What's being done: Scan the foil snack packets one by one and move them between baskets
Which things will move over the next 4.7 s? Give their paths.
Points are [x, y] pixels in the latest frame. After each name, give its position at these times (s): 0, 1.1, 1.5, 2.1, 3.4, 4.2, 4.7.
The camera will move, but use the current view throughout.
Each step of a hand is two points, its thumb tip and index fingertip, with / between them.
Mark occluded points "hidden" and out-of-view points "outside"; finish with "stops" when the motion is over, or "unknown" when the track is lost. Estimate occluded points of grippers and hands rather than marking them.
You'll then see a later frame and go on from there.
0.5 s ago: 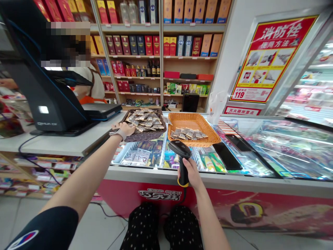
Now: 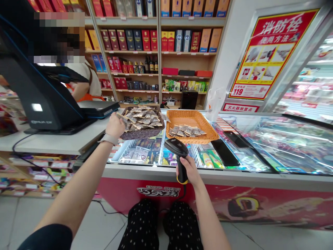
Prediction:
black and yellow barcode scanner: [180, 156] [171, 157] [171, 158] [173, 156] [177, 154] stops
foil snack packet: [124, 121] [150, 136] [150, 136] [150, 138] [149, 129] [155, 127] [160, 127]
left hand: [123, 119]/[116, 113] [149, 138]/[147, 138] [148, 138]/[147, 137] [148, 136]/[146, 132] [156, 132]/[159, 128] [155, 132]/[155, 134] [160, 133]/[154, 135]
right hand: [179, 157]/[178, 164] [169, 158]/[170, 163] [168, 158]/[170, 162] [171, 155]/[172, 160] [176, 150]/[173, 155] stops

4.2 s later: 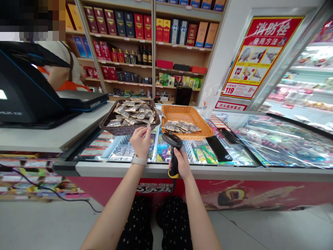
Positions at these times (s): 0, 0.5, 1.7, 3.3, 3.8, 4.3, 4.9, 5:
foil snack packet: hidden hidden hidden hidden hidden [134, 118] [150, 130] [149, 130]
left hand: [150, 128]/[150, 130] [156, 129]/[149, 131] [149, 132]/[148, 131] [130, 117]/[124, 113] unknown
right hand: [174, 147]/[170, 151] [174, 147]/[169, 151] [170, 150]/[169, 154] [173, 150]/[169, 153] [173, 151]/[168, 154] [173, 150]/[169, 154] [167, 153]/[168, 157] [166, 153]/[167, 157]

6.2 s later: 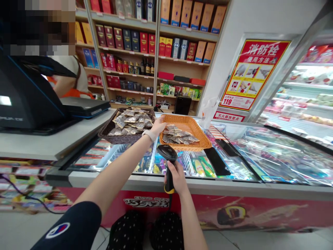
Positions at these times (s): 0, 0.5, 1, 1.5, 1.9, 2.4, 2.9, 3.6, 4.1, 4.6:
black and yellow barcode scanner: [169, 163] [169, 164] [170, 164] [165, 168] [163, 168] [163, 167] [166, 164] [205, 184] [188, 181] [162, 180]
foil snack packet: hidden hidden [129, 129] [141, 143] [141, 142] [142, 143] [140, 143] [181, 130] hidden hidden
right hand: [167, 161]/[166, 166] [168, 162]/[165, 165] [168, 162]/[165, 165] [162, 168]/[162, 173] [161, 168]/[159, 172] [160, 167]/[159, 170] [164, 164]/[164, 168] [207, 179]/[196, 179] [187, 178]/[179, 179] [158, 179]/[154, 181]

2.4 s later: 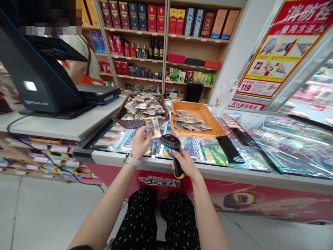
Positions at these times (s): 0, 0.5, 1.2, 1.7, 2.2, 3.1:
black and yellow barcode scanner: [174, 151] [177, 147] [217, 168] [200, 164] [174, 161] [164, 166]
foil snack packet: [153, 127] [151, 127] [192, 116] hidden hidden hidden
left hand: [152, 134]/[152, 128] [151, 130]/[149, 127] [194, 117]/[194, 111] [136, 107]/[136, 102] [138, 106]/[135, 108] [150, 136]/[148, 135]
right hand: [171, 151]/[170, 153] [176, 147]/[175, 151] [220, 164]/[207, 163] [200, 161]/[190, 162] [171, 160]/[166, 162] [158, 167]/[158, 168]

